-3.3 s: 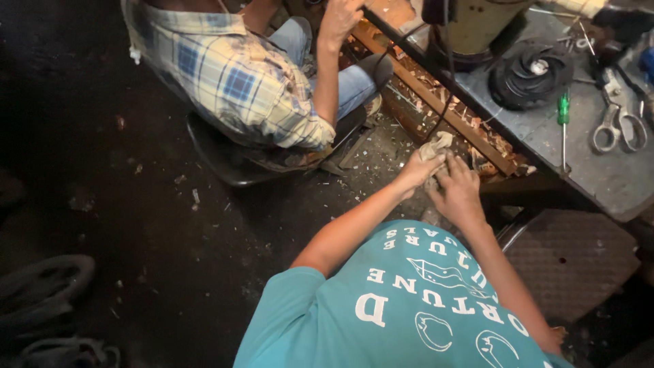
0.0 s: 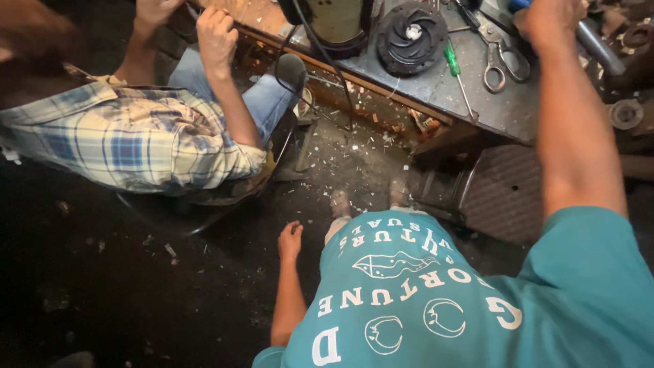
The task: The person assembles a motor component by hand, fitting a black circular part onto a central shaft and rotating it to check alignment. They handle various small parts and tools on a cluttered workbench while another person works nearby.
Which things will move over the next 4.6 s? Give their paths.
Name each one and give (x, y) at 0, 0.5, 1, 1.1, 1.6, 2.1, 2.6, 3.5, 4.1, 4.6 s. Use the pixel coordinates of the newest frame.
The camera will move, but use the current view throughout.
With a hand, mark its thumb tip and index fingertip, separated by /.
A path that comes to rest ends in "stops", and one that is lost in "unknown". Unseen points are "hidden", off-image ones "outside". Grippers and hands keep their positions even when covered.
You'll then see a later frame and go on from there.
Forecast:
blue-handled socket driver: hidden hidden (386, 138) (387, 131) (379, 122) (405, 120) (394, 122) (391, 124) (398, 126) hidden
left hand: (302, 221)/(298, 216) (309, 200)/(308, 195) (363, 129)/(367, 123) (347, 121)/(350, 115) (337, 123)/(339, 120) (364, 134)/(364, 120) (375, 149)/(376, 138) (364, 147)/(369, 136) (372, 152)/(380, 134) (319, 176)/(313, 166)

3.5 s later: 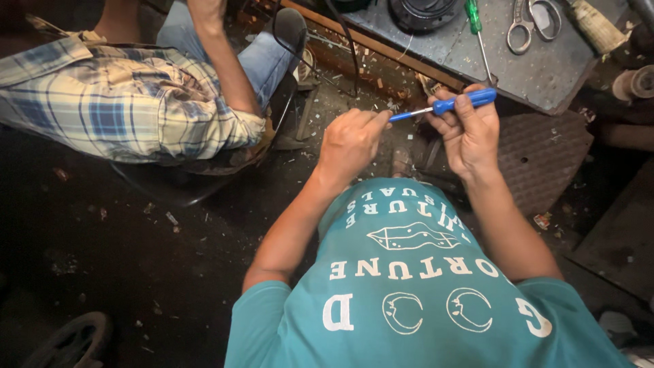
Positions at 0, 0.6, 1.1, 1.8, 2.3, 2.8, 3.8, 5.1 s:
blue-handled socket driver: (427, 110) (440, 116) hidden hidden hidden outside stops
small metal nut: hidden hidden hidden hidden hidden (373, 115) (338, 114) (360, 114)
left hand: (383, 126)/(390, 113) (391, 132)/(402, 112) (327, 150)/(322, 139) (291, 218)/(289, 216) (337, 150)/(333, 138) (367, 126)/(366, 112) (333, 121)/(336, 114) (356, 120)/(358, 109)
right hand: (465, 96)/(467, 92) (441, 104)/(439, 103) (609, 9)/(625, 8) outside (417, 87)/(416, 88) (381, 112)/(376, 117) outside (367, 122)/(366, 113)

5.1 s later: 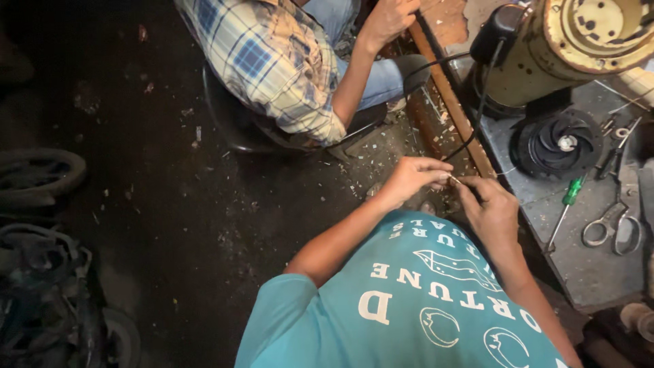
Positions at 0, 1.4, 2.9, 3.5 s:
small metal nut: (449, 174) (470, 167) (460, 174) (486, 181)
small metal bolt: (456, 180) (493, 186) hidden (508, 185)
left hand: (443, 176)/(450, 169) (465, 172)/(468, 162) (456, 178)/(458, 168) (479, 186)/(482, 176)
right hand: (461, 187)/(465, 180) (505, 195)/(501, 187) (597, 192)/(605, 180) (519, 199)/(525, 191)

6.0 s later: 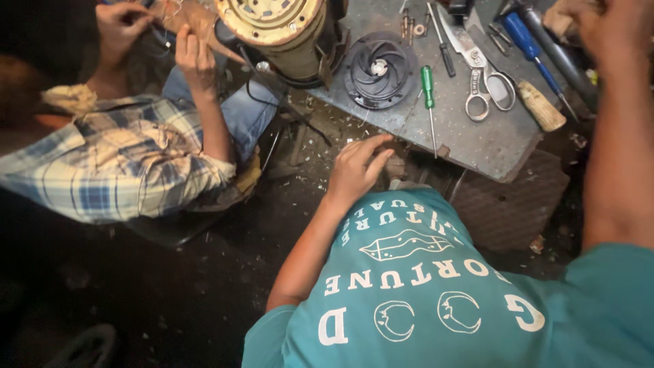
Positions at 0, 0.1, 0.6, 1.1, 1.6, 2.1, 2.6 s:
left hand: (390, 155)/(387, 142) (370, 162)/(369, 156) (306, 158)/(340, 142) (273, 212)/(265, 204) (299, 202)/(287, 190) (283, 203)/(274, 191) (368, 248)/(376, 196)
right hand: (589, 8)/outside (592, 30)/(592, 12) (329, 194)/(315, 167) (420, 215)/(426, 211) (417, 223)/(423, 213) (440, 226)/(435, 213) (430, 179)/(421, 172)

